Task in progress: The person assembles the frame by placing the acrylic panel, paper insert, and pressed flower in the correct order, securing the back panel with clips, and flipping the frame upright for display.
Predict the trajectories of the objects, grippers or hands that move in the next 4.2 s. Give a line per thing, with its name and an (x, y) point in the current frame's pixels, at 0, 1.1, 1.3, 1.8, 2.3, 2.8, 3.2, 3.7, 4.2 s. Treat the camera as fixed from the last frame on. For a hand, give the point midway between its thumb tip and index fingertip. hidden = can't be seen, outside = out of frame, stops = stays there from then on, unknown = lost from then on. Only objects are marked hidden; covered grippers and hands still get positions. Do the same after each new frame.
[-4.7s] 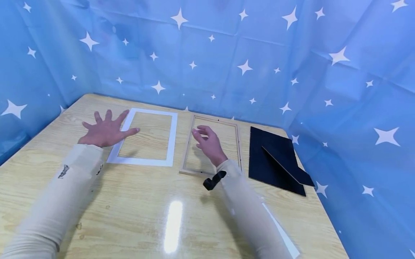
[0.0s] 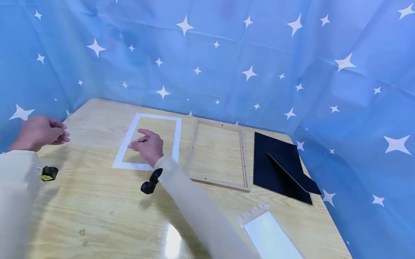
clear acrylic panel: (102, 124) (160, 103) (171, 104) (195, 111) (213, 127) (217, 146) stops
right hand: (138, 138) (199, 133) (209, 135) (228, 140) (246, 153) (252, 168) (253, 173) stops

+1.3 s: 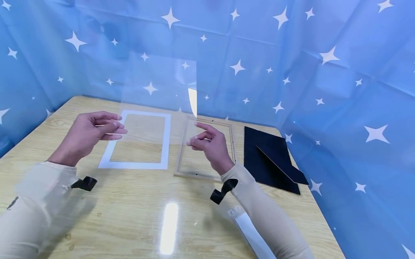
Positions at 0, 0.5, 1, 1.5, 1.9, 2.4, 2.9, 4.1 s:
clear acrylic panel: (158, 100) (183, 107) (202, 123) (207, 142) (208, 145) stops
left hand: (125, 121) (149, 126) (170, 139) (181, 151) (183, 157) (183, 158) (184, 158) (183, 161)
right hand: (198, 131) (218, 135) (235, 148) (242, 163) (243, 168) stops

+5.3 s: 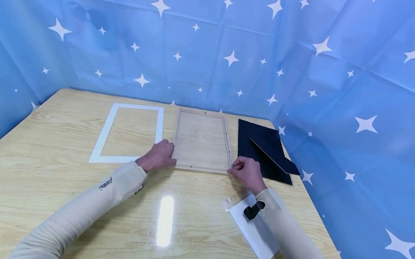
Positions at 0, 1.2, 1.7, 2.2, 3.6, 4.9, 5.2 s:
left hand: (177, 160) (178, 161) (177, 160) (178, 156) (104, 138) (102, 143) (105, 138)
right hand: (236, 170) (232, 170) (231, 170) (231, 170) (161, 154) (168, 147) (169, 144)

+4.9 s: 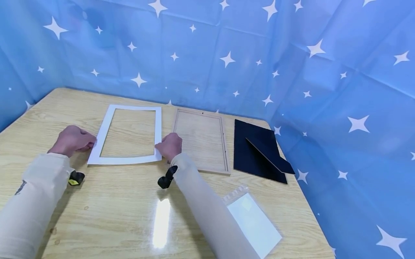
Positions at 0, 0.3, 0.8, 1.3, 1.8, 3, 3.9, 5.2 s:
white paper mat border: (129, 133) (132, 130) (148, 122) (177, 119) (197, 132) (199, 137) stops
left hand: (99, 142) (101, 138) (118, 130) (150, 129) (172, 139) (172, 149) stops
right hand: (165, 147) (166, 143) (182, 137) (210, 138) (229, 147) (230, 151) (228, 152) (176, 163)

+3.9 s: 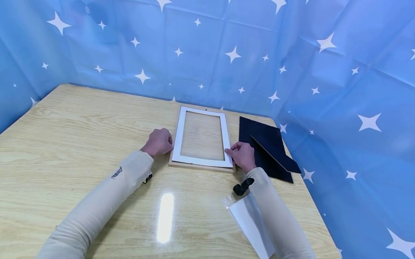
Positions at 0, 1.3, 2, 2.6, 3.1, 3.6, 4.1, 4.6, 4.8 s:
left hand: (175, 148) (175, 148) (175, 148) (175, 148) (176, 148) (193, 159) (225, 200) (225, 192) (224, 191)
right hand: (233, 151) (181, 161) (182, 162) (186, 162) (205, 163) (239, 172) (256, 187) stops

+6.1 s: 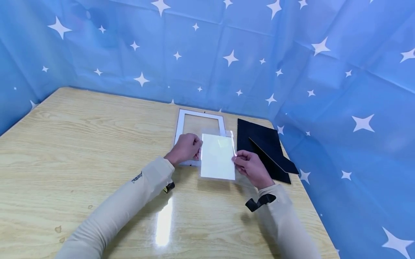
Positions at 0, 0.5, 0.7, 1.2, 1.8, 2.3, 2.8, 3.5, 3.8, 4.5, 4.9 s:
white pressed-flower card in clear sleeve: (217, 155) (210, 140) (210, 134) (203, 134) (203, 138) stops
left hand: (207, 147) (200, 142) (197, 141) (192, 140) (188, 146) (186, 147) (187, 146) (188, 147) (188, 147) (188, 144) (201, 142)
right hand: (239, 157) (231, 144) (229, 139) (222, 139) (220, 144) (219, 146) (219, 146) (218, 146) (218, 147) (218, 147) (228, 142)

